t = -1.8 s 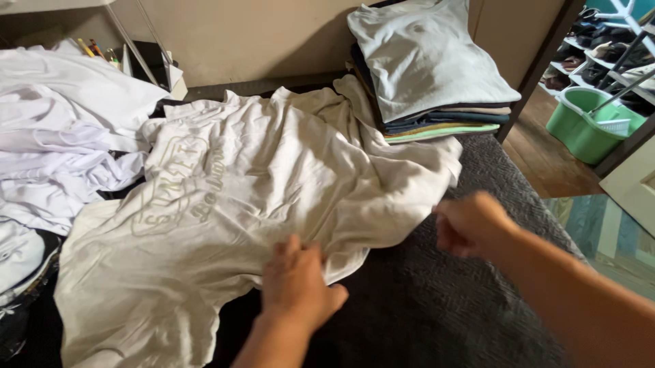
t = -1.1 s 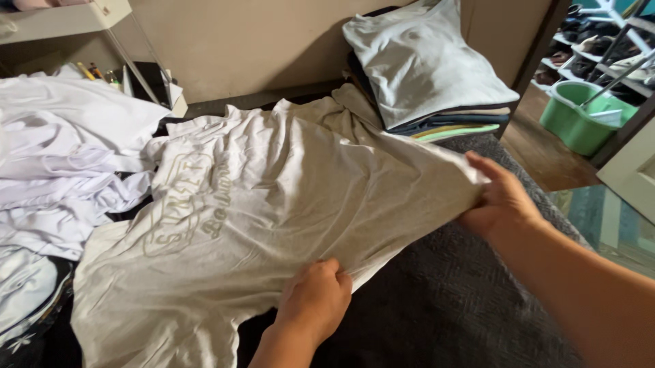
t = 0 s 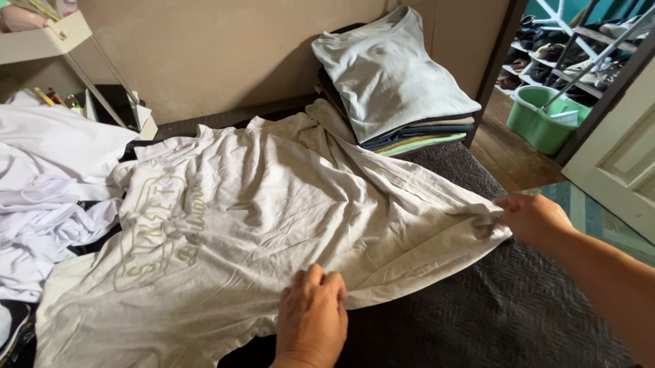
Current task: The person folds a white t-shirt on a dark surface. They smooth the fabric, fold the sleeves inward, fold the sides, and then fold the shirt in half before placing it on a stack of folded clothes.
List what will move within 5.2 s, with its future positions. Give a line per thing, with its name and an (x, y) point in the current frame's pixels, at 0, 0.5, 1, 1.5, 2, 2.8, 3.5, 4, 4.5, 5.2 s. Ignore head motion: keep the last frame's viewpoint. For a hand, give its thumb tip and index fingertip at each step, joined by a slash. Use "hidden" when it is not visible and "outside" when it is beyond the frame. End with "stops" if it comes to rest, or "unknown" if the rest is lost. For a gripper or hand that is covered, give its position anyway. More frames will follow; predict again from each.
white t-shirt with Sunset Boulevard print: (261, 220) (261, 220) (256, 232) (276, 237) (277, 230) (295, 223) (347, 212) (368, 207) (347, 219) (359, 208)
left hand: (339, 303)/(341, 293) (350, 311)/(346, 295) (350, 313)/(356, 301) (391, 358)/(392, 343) (471, 343)/(482, 337) (519, 318)/(504, 307) (556, 229)/(541, 219) (545, 193)/(504, 179) (602, 220)/(544, 180) (635, 283)/(631, 278)
right hand: (496, 216)/(496, 205) (510, 224)/(513, 221) (522, 221)/(536, 229) (552, 259)/(572, 264) (577, 272)/(590, 279) (553, 270)/(564, 252) (499, 176)/(498, 169) (478, 166)/(477, 164) (494, 172)/(490, 162) (507, 182)/(513, 180)

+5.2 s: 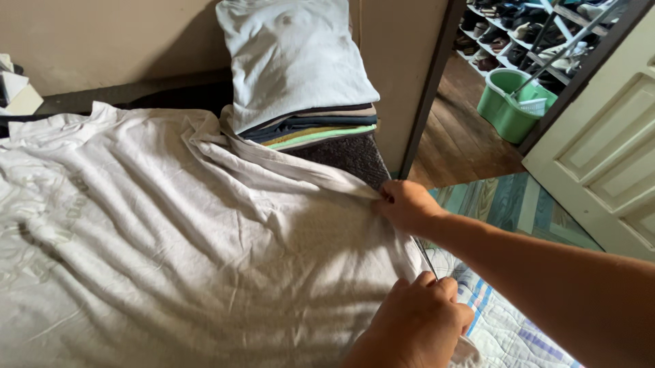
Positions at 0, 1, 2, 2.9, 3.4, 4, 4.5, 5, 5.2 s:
white t-shirt with Sunset Boulevard print: (169, 245) (126, 266) (93, 278) (140, 251) (167, 243) (149, 261) (125, 257) (125, 261) (101, 274)
left hand: (449, 342)/(450, 333) (355, 352)/(335, 284) (228, 342)/(192, 295) (327, 284)/(292, 242) (347, 278)/(316, 233) (338, 294)/(312, 247) (379, 325)/(373, 267) (376, 358)/(354, 289) outside/(291, 301)
right hand: (370, 206)/(381, 201) (390, 271)/(399, 266) (367, 305)/(392, 261) (336, 209)/(334, 175) (362, 187)/(372, 153) (412, 231)/(427, 224) (402, 304)/(423, 305) (357, 260)/(362, 239) (322, 261)/(331, 229)

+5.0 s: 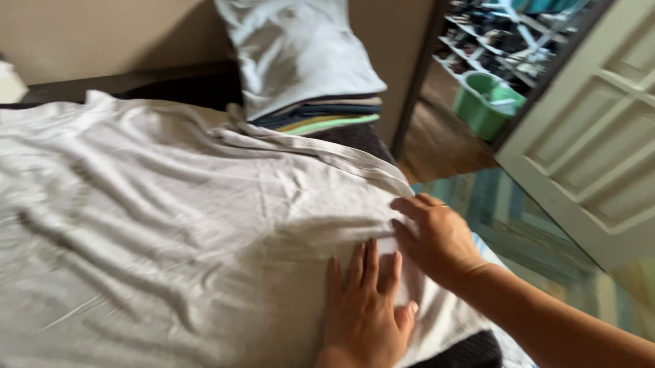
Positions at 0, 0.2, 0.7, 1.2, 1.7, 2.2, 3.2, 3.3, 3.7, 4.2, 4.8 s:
white t-shirt with Sunset Boulevard print: (179, 225) (153, 239) (152, 242) (170, 229) (173, 211) (160, 201) (131, 235) (130, 236) (139, 246) (107, 250) (79, 254)
left hand: (415, 310)/(391, 251) (373, 322)/(334, 262) (225, 300)/(181, 274) (233, 194)/(219, 163) (202, 142)/(216, 131) (234, 148)/(235, 142) (206, 292)/(163, 271) (232, 306)/(190, 277) (135, 351)/(75, 340) outside outside
right hand: (393, 224)/(394, 208) (356, 230)/(362, 202) (259, 178)/(252, 163) (256, 159)/(259, 158) (269, 72)/(275, 65) (283, 177)/(274, 171) (276, 282)/(271, 243) (254, 318)/(251, 266) (282, 282)/(289, 232) (138, 284)/(158, 235) (43, 313)/(41, 272)

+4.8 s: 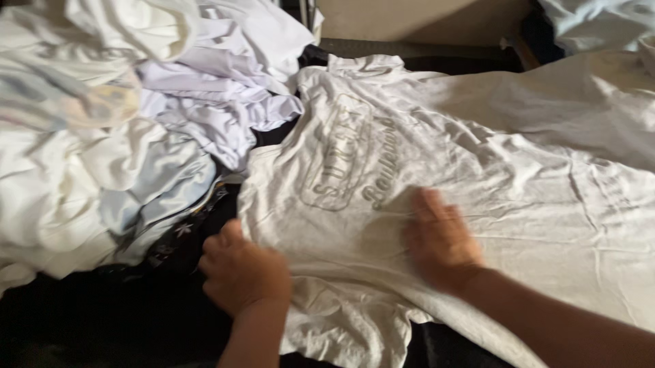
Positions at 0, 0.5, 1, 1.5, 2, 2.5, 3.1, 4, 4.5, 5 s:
white t-shirt with Sunset Boulevard print: (481, 189) (477, 177) (465, 166) (481, 181) (482, 203) (490, 228) (494, 229) (449, 204) (437, 196) (506, 234)
left hand: (260, 249)/(239, 234) (236, 208)/(226, 216) (253, 171)/(238, 172) (301, 194)/(272, 172) (314, 225)/(283, 197) (346, 263)/(353, 264) (274, 267)/(246, 253) (293, 348)/(274, 359) (267, 354)/(274, 366) (313, 291)/(304, 283)
right hand: (408, 225)/(409, 192) (364, 225)/(363, 185) (321, 193)/(321, 158) (409, 181)/(415, 153) (459, 233)/(483, 193) outside/(360, 325) outside/(370, 359) (276, 260)/(242, 247) (258, 266)/(245, 255) (395, 357)/(376, 328)

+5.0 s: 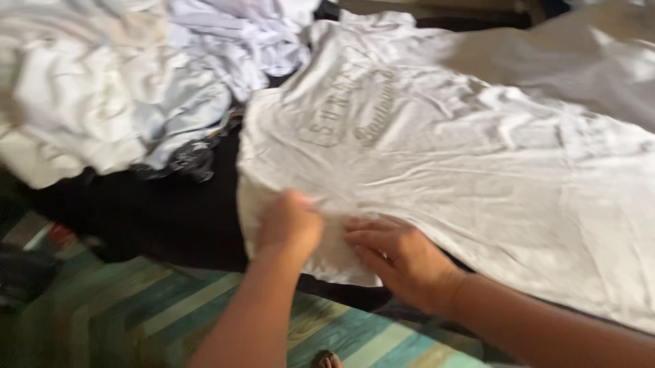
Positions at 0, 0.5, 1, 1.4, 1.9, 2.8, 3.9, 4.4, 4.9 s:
white t-shirt with Sunset Boulevard print: (471, 148) (456, 142) (464, 143) (462, 142) (458, 140) (466, 140) (443, 120) (434, 129) (432, 115)
left hand: (302, 203)/(294, 199) (367, 247)/(356, 239) (351, 242)/(322, 211) (239, 243)/(246, 245) (234, 234)/(233, 227) (239, 236)/(221, 233) (318, 122)/(306, 96) (320, 102)/(319, 87) (344, 102)/(342, 78)
right hand: (366, 249)/(353, 230) (390, 263)/(381, 234) (365, 213)/(362, 204) (354, 218)/(362, 214) (365, 240)/(312, 240) (346, 226)/(337, 216) (326, 122)/(328, 95) (316, 54)/(338, 34) (349, 38)/(350, 34)

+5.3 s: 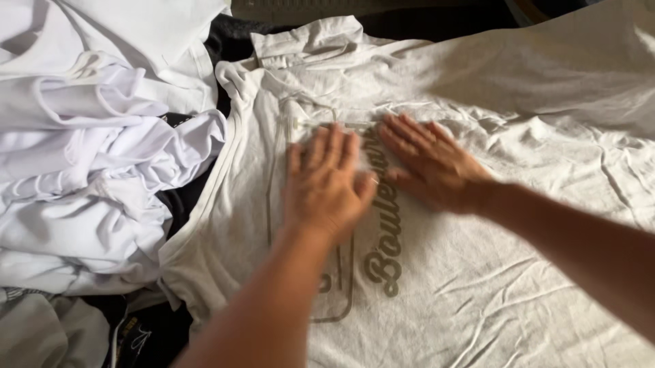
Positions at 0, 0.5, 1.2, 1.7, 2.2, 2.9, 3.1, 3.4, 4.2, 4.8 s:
white t-shirt with Sunset Boulevard print: (476, 215) (504, 232) (492, 237) (519, 251) (551, 250) (601, 278) (583, 282) (555, 284) (545, 269) (621, 342)
left hand: (365, 174)/(349, 131) (416, 212)/(394, 165) (476, 244)/(449, 188) outside outside outside outside outside outside outside
right hand: (388, 175)/(383, 128) (437, 228)/(441, 173) (590, 263)/(608, 209) outside outside outside outside outside outside outside

